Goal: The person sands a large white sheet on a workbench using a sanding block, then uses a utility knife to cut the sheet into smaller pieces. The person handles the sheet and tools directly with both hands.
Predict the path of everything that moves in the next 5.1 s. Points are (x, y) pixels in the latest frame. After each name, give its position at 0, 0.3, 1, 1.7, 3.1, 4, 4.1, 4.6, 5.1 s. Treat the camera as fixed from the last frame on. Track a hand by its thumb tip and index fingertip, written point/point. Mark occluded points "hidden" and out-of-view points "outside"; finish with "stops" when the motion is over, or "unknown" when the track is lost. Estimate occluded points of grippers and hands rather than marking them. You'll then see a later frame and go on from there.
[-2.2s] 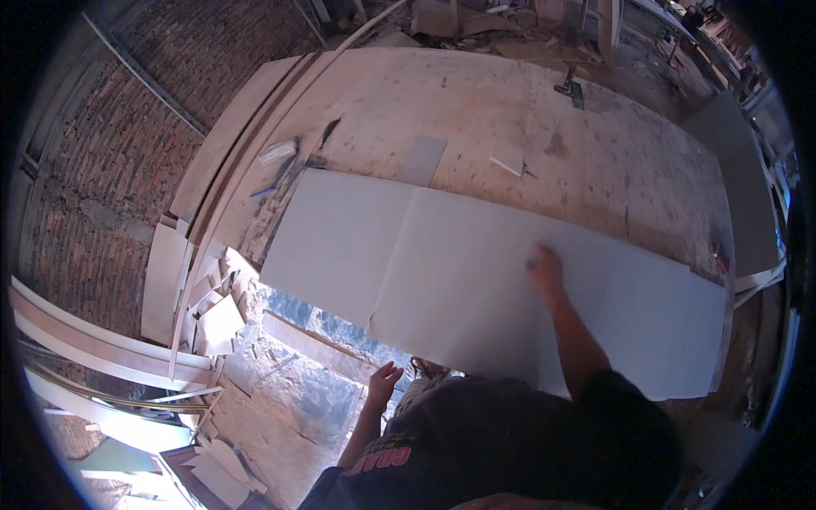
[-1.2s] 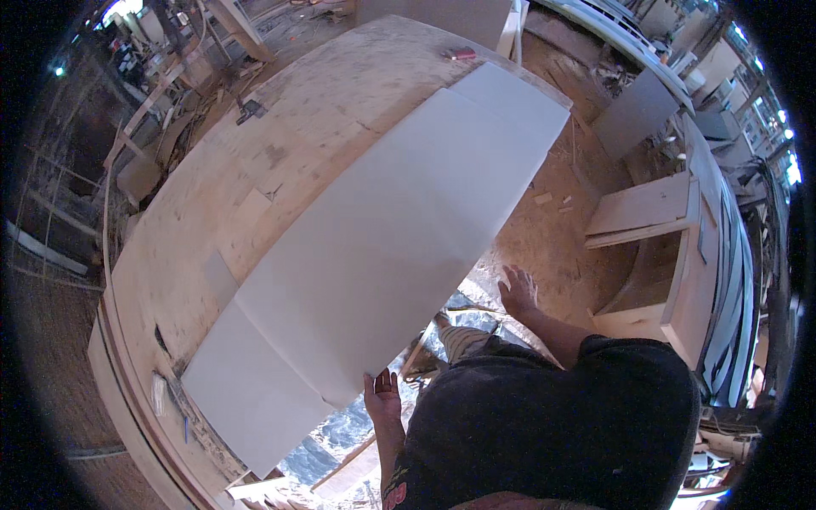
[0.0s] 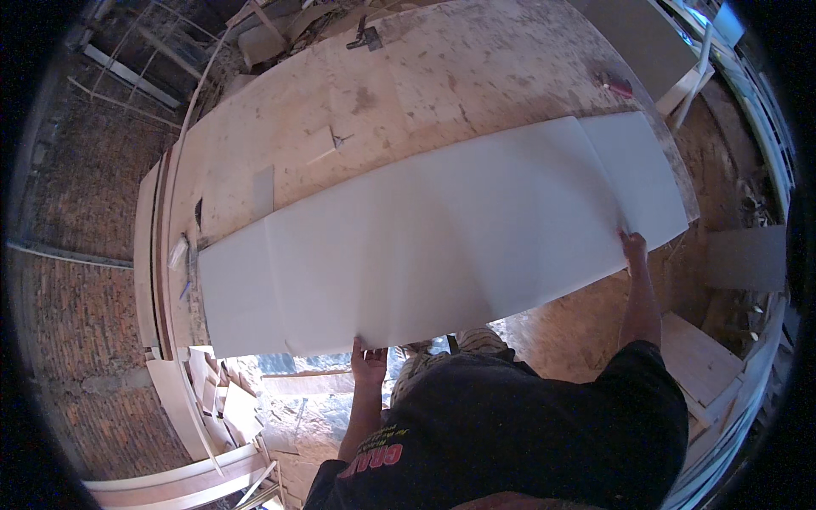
shorter white laminated sheet: (453, 236) (448, 246) (443, 281) (516, 275) (532, 191) (526, 157) stops
left hand: (353, 337)/(364, 333) (352, 339)/(362, 335) (349, 348)/(354, 342) (397, 224)/(402, 226) (359, 333)/(356, 328) (398, 330)/(399, 329) (422, 324)/(425, 320) (558, 306)/(562, 295) (577, 250)/(573, 231)
right hand: (618, 230)/(626, 240) (620, 260)/(623, 262) (625, 333)/(624, 333) (583, 434)/(576, 425) (591, 306)/(581, 307) (485, 444)/(484, 447) (488, 438)/(488, 442) (540, 443)/(539, 442) (534, 450)/(534, 450)

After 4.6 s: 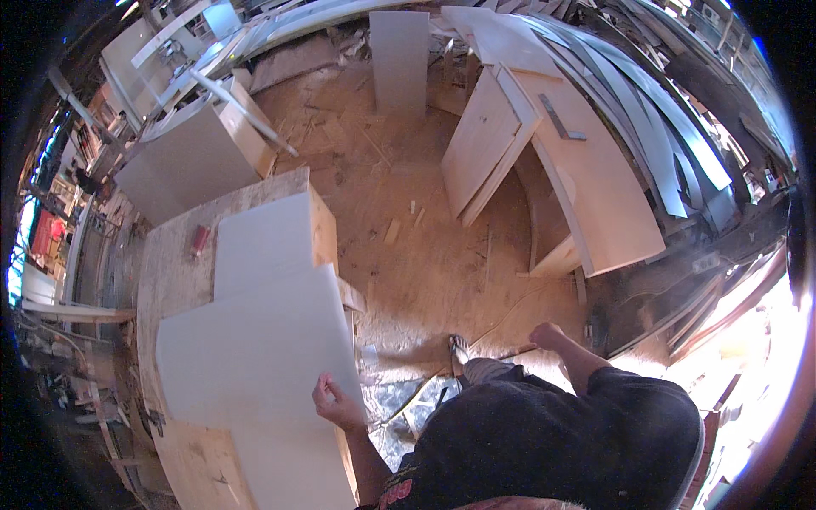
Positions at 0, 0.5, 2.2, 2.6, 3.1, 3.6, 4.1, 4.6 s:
left hand: (331, 382)/(323, 377) (307, 335)/(293, 335) (318, 134)/(317, 136) (314, 153)/(311, 154) (364, 165)/(363, 171) (306, 194)/(306, 198) (230, 190)/(230, 190) (188, 206)/(189, 208)
right hand: (537, 342)/(537, 342) (552, 340)/(553, 339) (419, 117)/(422, 120) (373, 73)/(375, 75) (316, 89)/(317, 92) (321, 120)/(322, 123) (271, 145)/(274, 146) (219, 170)/(220, 171)

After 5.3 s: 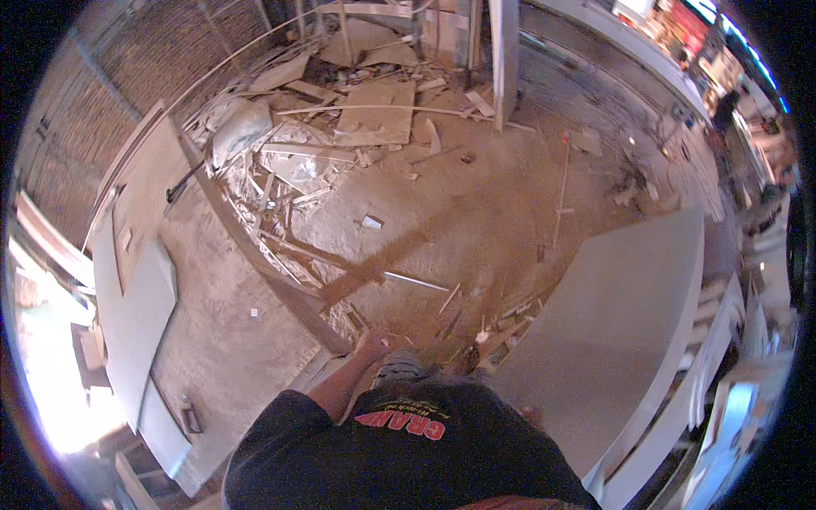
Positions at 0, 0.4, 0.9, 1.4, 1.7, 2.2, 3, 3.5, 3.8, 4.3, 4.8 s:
hammer: (185, 182) (185, 182) (185, 182) (185, 182) (185, 182) (185, 182) (191, 196) (195, 200) (199, 195) (158, 164) (158, 164)
flat dark metal blade: (175, 201) (175, 201) (175, 201) (175, 201) (175, 201) (175, 201) (175, 201) (175, 201) (175, 201) (175, 201) (188, 213)
left hand: (392, 346)/(386, 343) (392, 313)/(389, 314) (338, 249)/(335, 254) (342, 252)/(340, 259) (329, 229)/(330, 236) (298, 253)/(301, 257) (310, 215)/(315, 220) (317, 224)/(321, 227) (307, 227)/(311, 231) (305, 211)/(309, 214) (331, 184)/(336, 186)
right hand: (523, 402)/(522, 405) (576, 290)/(576, 286) (468, 230)/(467, 231) (422, 141)/(421, 142) (341, 114)/(342, 116) (253, 162)/(254, 162) (210, 191)/(205, 192) (206, 193)/(206, 192) (205, 192)/(209, 191) (177, 199)/(177, 198) (203, 211)/(201, 211)

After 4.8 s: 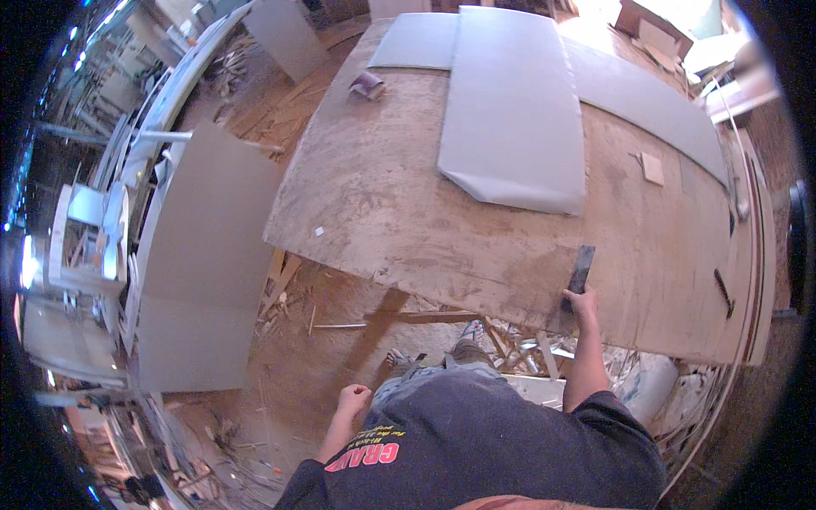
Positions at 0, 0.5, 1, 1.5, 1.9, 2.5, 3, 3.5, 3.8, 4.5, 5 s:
flat dark metal blade: (580, 273) (514, 263) (358, 242) (240, 170) (250, 163) (293, 95) (306, 57) (346, 33) (390, 4) outside (451, 25)
left hand: (368, 394)/(365, 393) (336, 404)/(336, 403) (305, 412)/(306, 412) (268, 373)/(270, 374) (229, 314)/(231, 317) (233, 191)/(234, 192) (254, 113)/(256, 114) (306, 40)/(308, 41) (322, 32)/(322, 34) outside outside/(467, 2)
right hand: (563, 292)/(575, 289) (506, 266)/(513, 253) (358, 240)/(364, 237) (245, 178)/(248, 176) (258, 172)/(259, 172) (300, 107)/(302, 106) (306, 72)/(308, 72) (353, 45)/(354, 46) (395, 16)/(396, 17) (434, 6)/(433, 6) (460, 35)/(458, 39)

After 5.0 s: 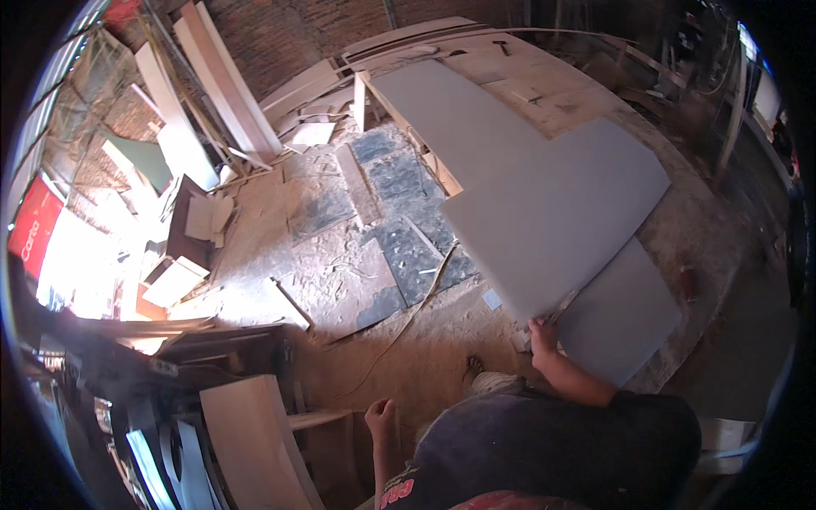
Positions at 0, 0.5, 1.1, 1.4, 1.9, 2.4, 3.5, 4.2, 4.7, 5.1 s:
shorter white laminated sheet: (561, 210) (552, 210) (566, 210) (563, 227) (564, 280) (585, 305) (604, 303) (636, 327) (632, 325) (638, 335)
flat dark metal blade: (553, 319) (559, 339) (536, 362) (522, 386) (480, 425) (506, 501) (599, 484) (664, 438) (630, 455) (627, 445)
left hand: (388, 403)/(388, 403) (407, 235)/(400, 237) (469, 210)/(472, 217) (462, 241)/(465, 246) (463, 360)/(469, 361) (506, 258)/(514, 288) (536, 261)/(541, 260) (561, 336)/(549, 337) (631, 346)/(638, 317) (628, 342)/(637, 315)
right hand: (529, 323)/(531, 323) (521, 333)/(528, 331) (527, 336)/(528, 340) (528, 359)/(525, 361) (482, 399)/(499, 401) (514, 476)/(518, 476) (584, 468)/(590, 474) (648, 431)/(646, 436) (629, 442)/(626, 440) (626, 438)/(624, 434)

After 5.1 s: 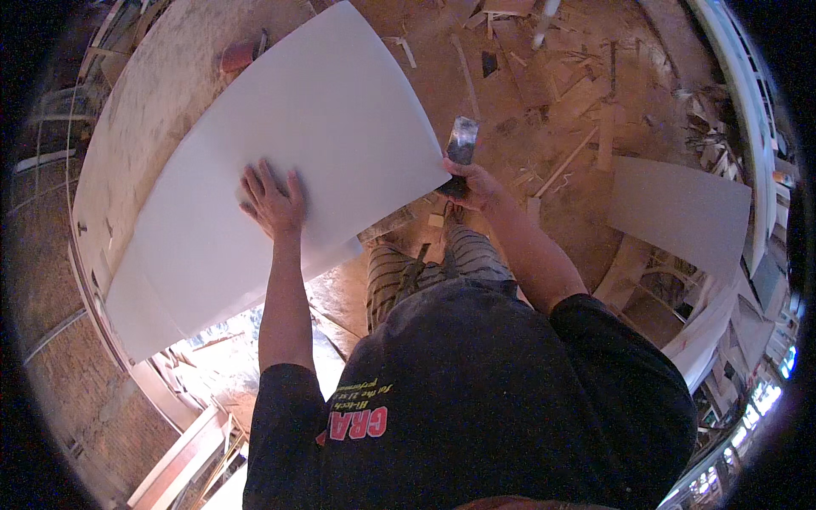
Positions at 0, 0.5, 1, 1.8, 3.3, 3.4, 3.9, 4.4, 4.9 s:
flat dark metal blade: (459, 156) (477, 148) (478, 194) (460, 195) (453, 197) (454, 196) (452, 194) (452, 190) (488, 149)
left hand: (294, 173)/(260, 161) (290, 173)/(257, 161) (435, 207)/(432, 213) (431, 177)/(435, 179) (437, 200)/(441, 200) (437, 202)/(440, 203) (306, 165)/(270, 156) (300, 166)/(266, 155) (299, 166)/(266, 155)
right hand: (445, 160)/(439, 158) (457, 171)/(463, 171) (475, 207)/(469, 216) (469, 209)/(459, 208) (448, 207)/(450, 187) (451, 207)/(454, 187) (443, 205)/(454, 187) (443, 200)/(453, 185) (466, 152)/(479, 133)

